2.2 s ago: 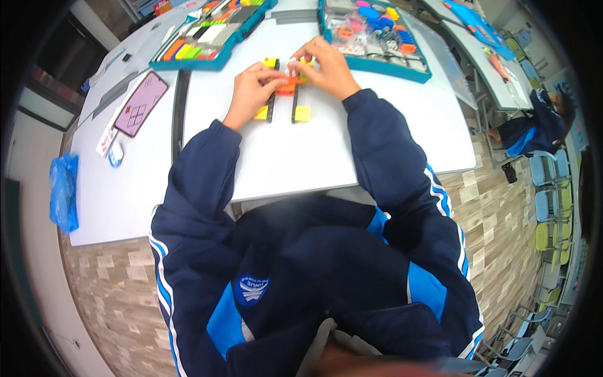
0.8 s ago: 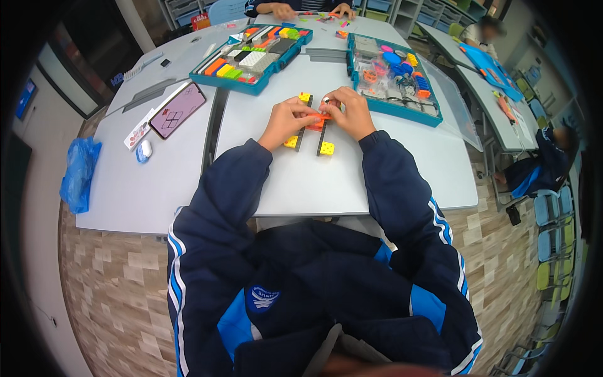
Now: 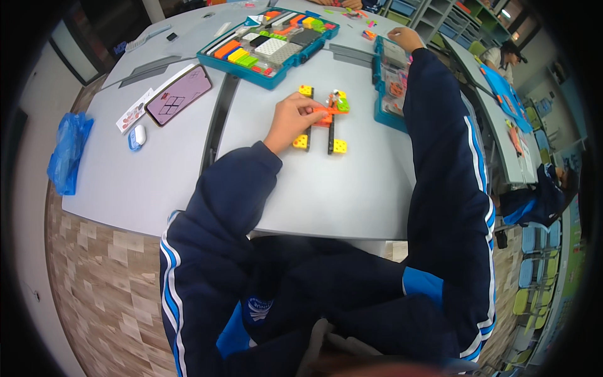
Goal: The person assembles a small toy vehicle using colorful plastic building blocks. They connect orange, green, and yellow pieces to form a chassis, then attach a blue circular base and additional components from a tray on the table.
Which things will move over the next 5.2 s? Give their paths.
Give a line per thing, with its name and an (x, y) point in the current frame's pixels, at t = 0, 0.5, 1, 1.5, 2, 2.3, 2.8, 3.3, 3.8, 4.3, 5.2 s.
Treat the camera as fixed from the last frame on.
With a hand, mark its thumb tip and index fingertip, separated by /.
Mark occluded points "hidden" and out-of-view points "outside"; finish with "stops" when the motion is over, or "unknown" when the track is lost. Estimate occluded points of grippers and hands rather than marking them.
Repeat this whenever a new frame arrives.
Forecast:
orange beam with green block and figurine: (334, 108) (336, 110) (336, 109) (336, 105) (334, 99) (332, 96) (329, 94) (327, 92) (319, 81) stops
small clear box of colorful pins: (368, 36) (368, 36) (368, 36) (369, 28) (357, 53) (345, 70) stops
small orange connector pin: hidden hidden hidden hidden hidden hidden hidden hidden (358, 50) (329, 99) (323, 106)
left hand: (324, 116)/(323, 108) (328, 118)/(324, 112) (329, 117)/(324, 111) (327, 113)/(324, 108) (325, 106)/(322, 101) (321, 103)/(319, 98) (319, 102)/(317, 98) (318, 100)/(317, 96) (310, 90)/(311, 89) stops
right hand: (385, 34)/(388, 34) (374, 35)/(377, 34) (375, 32)/(377, 32) (381, 24)/(378, 27) (383, 42)/(373, 47) (369, 61)/(360, 65) (357, 64)/(354, 61) (348, 70)/(346, 65) (359, 57)/(360, 55) (324, 104)/(324, 100) (327, 101)/(326, 99)

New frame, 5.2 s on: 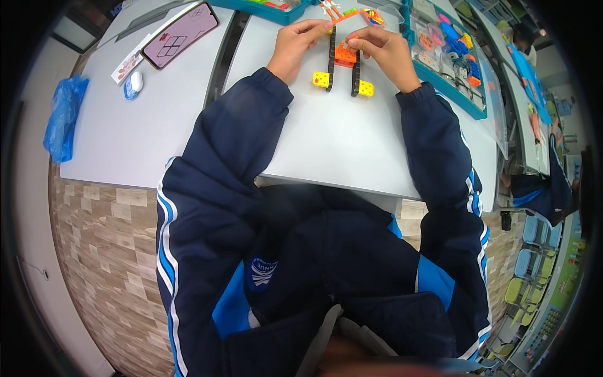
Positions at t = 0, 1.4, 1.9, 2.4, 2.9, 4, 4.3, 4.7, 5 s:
orange beam with green block and figurine: (341, 15) (363, 47) (359, 44) (361, 43) (359, 45) (356, 41) (352, 37) (352, 36) (343, 39)
left hand: (329, 26)/(332, 26) (348, 60)/(341, 50) (348, 55)/(340, 49) (346, 54)/(341, 48) (348, 51)/(345, 42) (348, 49)/(339, 45) (350, 53)/(330, 53) (305, 15)/(297, 17) (311, 21)/(310, 24)
right hand: (351, 40)/(349, 39) (366, 47)/(359, 43) (360, 45)/(356, 43) (363, 45)/(358, 44) (360, 48)/(356, 44) (376, 32)/(372, 26) (377, 46)/(380, 41) (363, 81)/(372, 56) (381, 72)/(371, 51)

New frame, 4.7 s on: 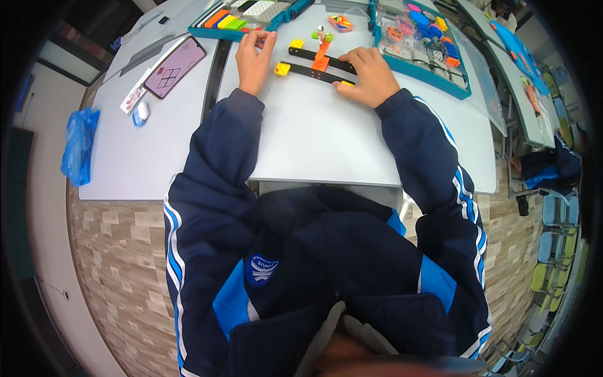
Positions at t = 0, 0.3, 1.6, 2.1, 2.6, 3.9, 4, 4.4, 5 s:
black beam chassis with yellow and orange blocks: (319, 65) (327, 72) (330, 78) stops
orange beam with green block and figurine: (324, 44) (318, 49) (320, 61) (322, 61) (318, 64) stops
left hand: (276, 35)/(271, 37) (283, 39)/(284, 41) (322, 61)/(325, 57) (324, 61)/(329, 59) (233, 21)/(226, 21) (248, 22)/(239, 23) stops
right hand: (338, 84)/(343, 59) (355, 72)/(341, 54) (352, 63)/(346, 50) stops

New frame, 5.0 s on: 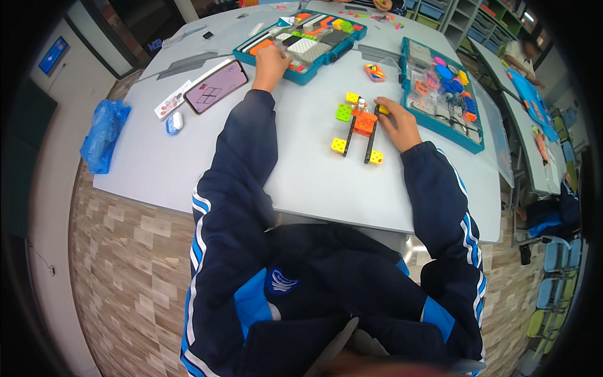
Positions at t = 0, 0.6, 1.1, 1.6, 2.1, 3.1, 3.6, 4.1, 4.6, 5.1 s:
dark blue round wheel: (455, 86) (455, 86) (455, 86) (455, 86) (455, 86) (455, 86) (455, 86) (453, 78) (451, 68) (425, 115)
left hand: (291, 60)/(283, 60) (285, 53)/(279, 52) (288, 55)/(276, 51) (285, 57)/(280, 53) (295, 57)/(295, 53) (296, 59)/(297, 56) (296, 60)/(298, 57) (298, 61)/(298, 58) (310, 69)/(313, 64) (327, 92)/(331, 87)
right hand: (382, 116)/(378, 101) (383, 116)/(378, 101) (381, 117)/(378, 101) (381, 118)/(378, 102) (380, 118)/(376, 101) (376, 119)/(372, 102) (422, 95)/(419, 77) (444, 87)/(450, 82) (454, 78)/(457, 73) (435, 127)/(435, 121)

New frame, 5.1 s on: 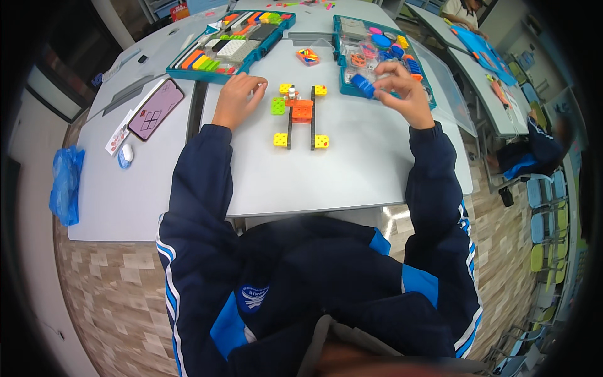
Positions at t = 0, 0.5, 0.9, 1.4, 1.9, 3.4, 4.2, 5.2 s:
dark blue round wheel: (363, 86) (345, 118) stops
small orange block: (416, 77) (416, 77) (416, 77) (416, 77) (414, 77) (349, 110) stops
left hand: (261, 88)/(264, 82) (272, 112)/(287, 90) (286, 117)/(291, 89) (283, 108)/(290, 92) (286, 108)/(292, 95) (286, 98)/(298, 89) (340, 130)/(345, 124) (346, 127)/(341, 102)
right hand: (377, 96)/(375, 90) (356, 130)/(355, 124) (352, 132)/(350, 120) (348, 132)/(342, 118) (417, 75)/(413, 69) (354, 109)/(351, 100) stops

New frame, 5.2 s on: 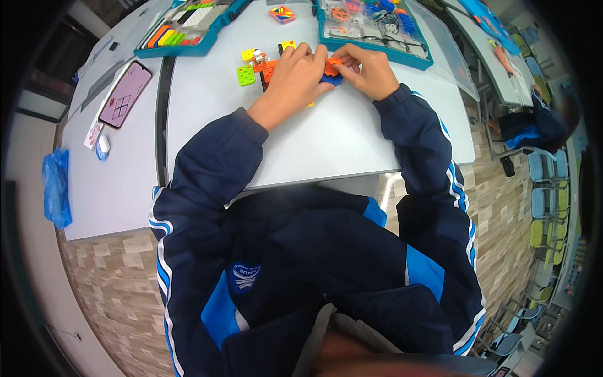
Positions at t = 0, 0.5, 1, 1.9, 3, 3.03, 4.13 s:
dark blue round wheel: (332, 78) (332, 77) (330, 74) (409, 3) hidden hidden hidden
small orange block: (333, 66) (334, 66) (355, 50) (422, 25) hidden hidden hidden
left hand: (330, 86)/(322, 59) (328, 86)/(323, 61) (329, 86)/(326, 55) (350, 102)/(359, 75) (356, 132)/(373, 127) (356, 134)/(374, 130) (356, 126)/(371, 121)
right hand: (339, 65)/(336, 56) (341, 65)/(337, 56) (360, 48)/(350, 39) (409, 5)/(409, 16) (380, 5)/outside (382, 4)/outside outside

